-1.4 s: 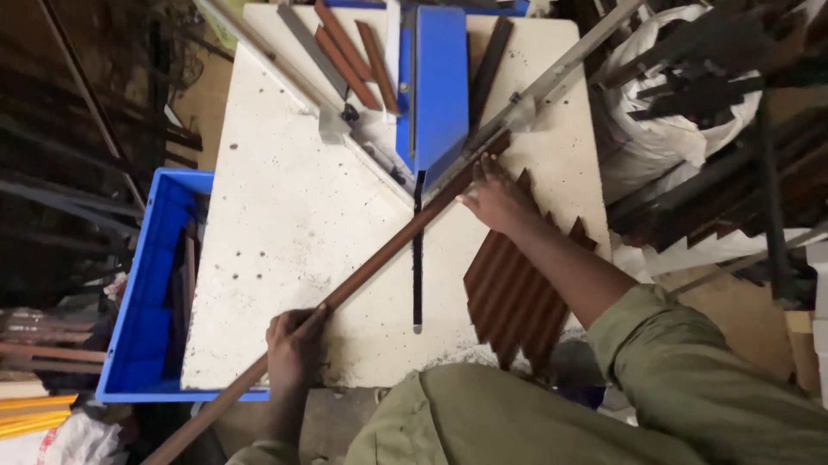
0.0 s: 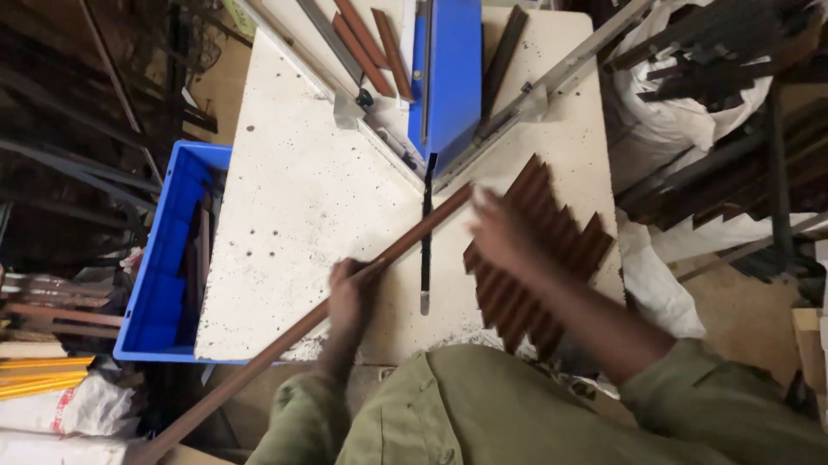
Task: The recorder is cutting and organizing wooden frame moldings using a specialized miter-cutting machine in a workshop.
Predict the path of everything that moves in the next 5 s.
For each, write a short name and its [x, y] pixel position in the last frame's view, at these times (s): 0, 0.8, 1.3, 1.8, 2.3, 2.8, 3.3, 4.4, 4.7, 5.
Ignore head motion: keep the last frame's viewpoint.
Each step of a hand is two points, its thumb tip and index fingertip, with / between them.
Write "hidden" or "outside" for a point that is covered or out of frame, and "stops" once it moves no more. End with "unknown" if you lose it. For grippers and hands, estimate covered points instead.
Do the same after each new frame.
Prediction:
long brown wooden molding: [308, 323] [335, 271] [298, 292] [296, 308] [394, 236] [407, 211] [360, 240] [449, 184] [462, 168] [468, 166]
short mitered brown molding piece: hidden hidden [462, 154] [494, 185] stops
short mitered brown molding piece: hidden hidden hidden hidden hidden hidden [464, 151] [525, 233] stops
left hand: [379, 274]/[384, 260] [321, 294]/[327, 271] [322, 281]/[329, 265] [331, 287]/[336, 274] [399, 246]/[406, 228] [351, 264]/[357, 246] [352, 258]/[356, 245] [376, 232]/[378, 224] [326, 266]/[327, 260] [305, 268]/[301, 257]
right hand: [468, 226]/[472, 193] [457, 186]/[478, 145] [461, 177]/[484, 163] [473, 206]/[482, 192] [456, 199]/[471, 168] [464, 179]/[482, 144] [463, 169]/[481, 134] [451, 206]/[460, 177] [468, 182]/[484, 148] [466, 178]/[487, 142]

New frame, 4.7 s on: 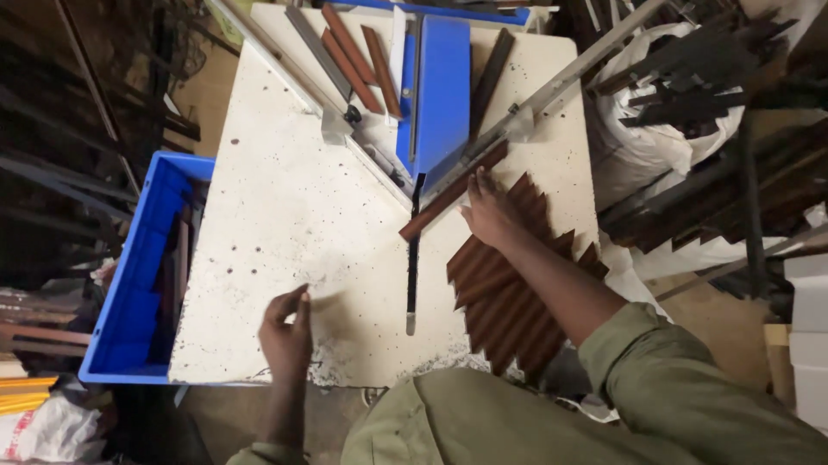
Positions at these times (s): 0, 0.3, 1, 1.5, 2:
long brown wooden molding: [453, 192] [459, 191] [457, 185] [441, 202] [411, 200]
left hand: [309, 296]/[311, 289] [287, 297]/[283, 286] [283, 289]/[280, 278] [340, 275]/[343, 260] [397, 214]/[392, 187]
right hand: [459, 207]/[476, 173] [457, 203]/[479, 167] [489, 171]/[481, 159] [480, 221]/[472, 202] [522, 260]/[522, 238]

